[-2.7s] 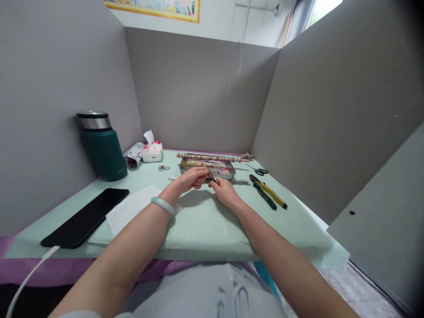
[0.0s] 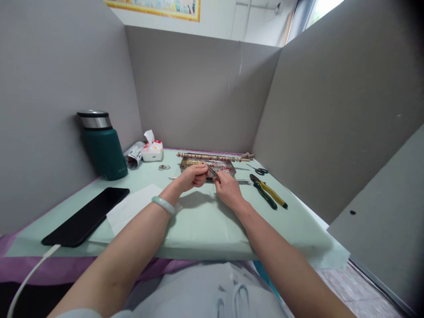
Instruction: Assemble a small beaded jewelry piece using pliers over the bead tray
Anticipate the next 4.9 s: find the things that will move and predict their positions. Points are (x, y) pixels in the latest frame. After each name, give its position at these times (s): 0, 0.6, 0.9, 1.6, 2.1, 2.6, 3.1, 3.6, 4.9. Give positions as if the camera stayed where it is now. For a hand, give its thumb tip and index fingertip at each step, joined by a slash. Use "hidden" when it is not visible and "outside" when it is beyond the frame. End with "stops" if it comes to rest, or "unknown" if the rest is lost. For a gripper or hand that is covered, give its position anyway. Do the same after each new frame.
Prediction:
small dark-handled jewelry pliers: (215, 174) (215, 174) (215, 175) (215, 176) (216, 177) (215, 176) (215, 182) (215, 183) (212, 176)
right hand: (216, 178)/(214, 179) (217, 178)/(216, 180) (217, 180)/(216, 181) (214, 179)/(214, 181) (212, 179)/(213, 185) (210, 178)/(210, 184) stops

